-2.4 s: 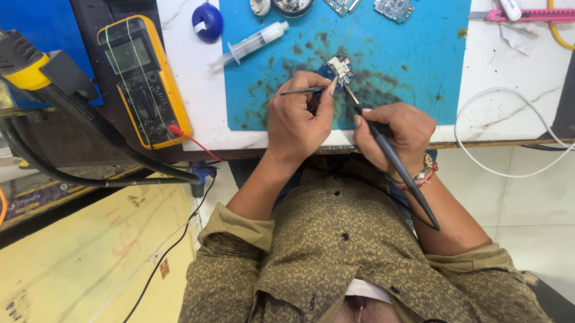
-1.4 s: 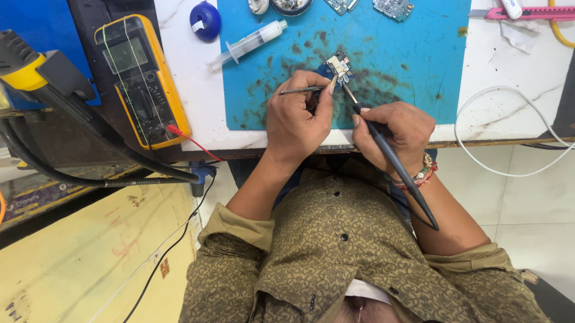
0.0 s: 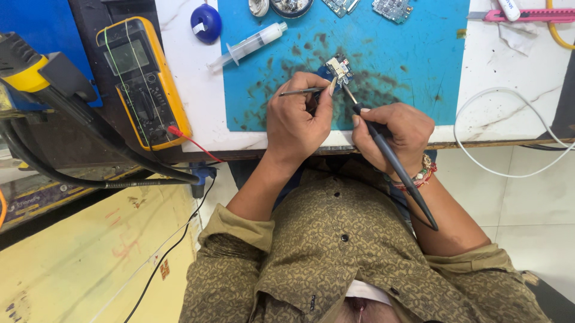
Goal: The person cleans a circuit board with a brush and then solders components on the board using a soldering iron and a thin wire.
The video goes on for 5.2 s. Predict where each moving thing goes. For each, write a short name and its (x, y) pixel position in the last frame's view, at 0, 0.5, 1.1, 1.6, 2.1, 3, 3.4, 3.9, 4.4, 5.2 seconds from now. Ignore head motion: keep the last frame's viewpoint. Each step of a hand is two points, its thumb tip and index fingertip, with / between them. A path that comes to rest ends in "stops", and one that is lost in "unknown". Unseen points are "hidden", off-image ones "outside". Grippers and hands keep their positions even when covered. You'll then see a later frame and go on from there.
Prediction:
black soldering iron: (385, 148) (384, 148) (378, 117) (384, 116) (398, 150) (389, 152) (388, 152) (388, 152) stops
metal tweezers: (306, 92) (306, 91) (275, 96) (293, 102) (308, 105) stops
blue circuit board: (329, 74) (329, 74) (325, 85) (328, 78) stops
left hand: (330, 89)/(323, 86) (330, 90)/(324, 87) (306, 85)/(295, 81) (320, 97)/(314, 92) (331, 100)/(327, 97) stops
right hand: (357, 116)/(369, 114) (357, 117)/(368, 115) (359, 94)/(356, 74) (351, 102)/(377, 67) (370, 119)/(384, 116) (359, 125)/(372, 122) stops

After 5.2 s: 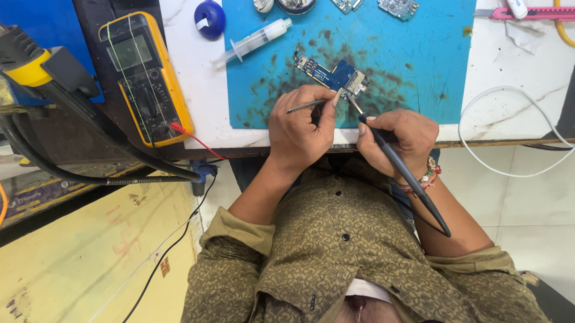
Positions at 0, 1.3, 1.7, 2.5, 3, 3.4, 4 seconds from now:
black soldering iron: (393, 156) (391, 156) (391, 155) (391, 155) (391, 156) (391, 156) (403, 147)
right hand: (361, 125)/(374, 123) (360, 124)/(374, 122) (360, 124)/(374, 122) (361, 124)/(374, 121) (360, 125)/(374, 123) (360, 124)/(373, 123) (373, 114)/(378, 106)

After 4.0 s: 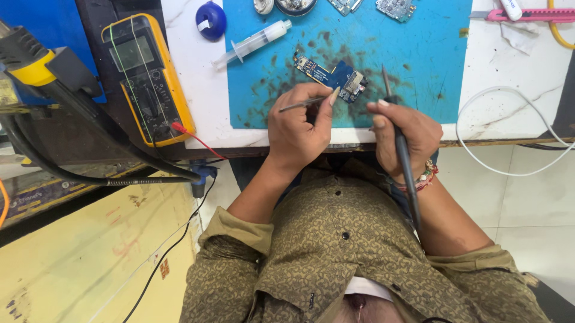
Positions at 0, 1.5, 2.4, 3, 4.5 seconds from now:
black soldering iron: (402, 145) (386, 99) (437, 108) (420, 135) (415, 134)
metal tweezers: (308, 102) (258, 83) stops
white magnifying loupe: (263, 4) hidden (353, 86) stops
left hand: (330, 97)/(325, 92) outside (356, 98)/(354, 67) stops
right hand: (371, 113)/(376, 105) (365, 80)/(373, 54) (424, 80)/(436, 55) (390, 103)/(397, 100) (380, 103)/(386, 97)

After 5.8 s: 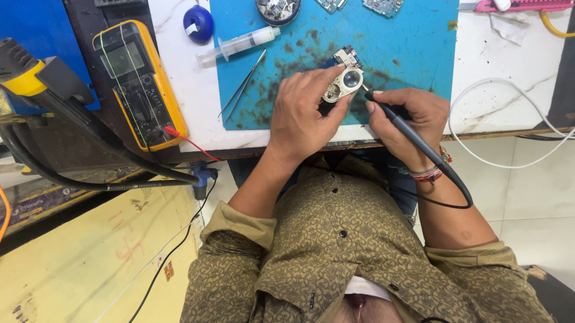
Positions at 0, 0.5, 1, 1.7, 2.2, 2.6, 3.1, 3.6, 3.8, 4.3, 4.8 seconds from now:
blue circuit board: (339, 63) (339, 63) (339, 63) (339, 63) (342, 90) (337, 92) stops
white magnifying loupe: (343, 84) (344, 83) (343, 85) (290, 48) stops
left hand: (348, 97)/(342, 68) (349, 98)/(341, 67) (348, 98)/(341, 67) (312, 82)/(303, 49) (343, 117)/(340, 90) (347, 115)/(342, 85) stops
right hand: (373, 102)/(378, 94) (372, 101)/(377, 94) (372, 101)/(377, 93) (383, 101)/(391, 91) (379, 96)/(387, 90) (376, 99)/(385, 99) stops

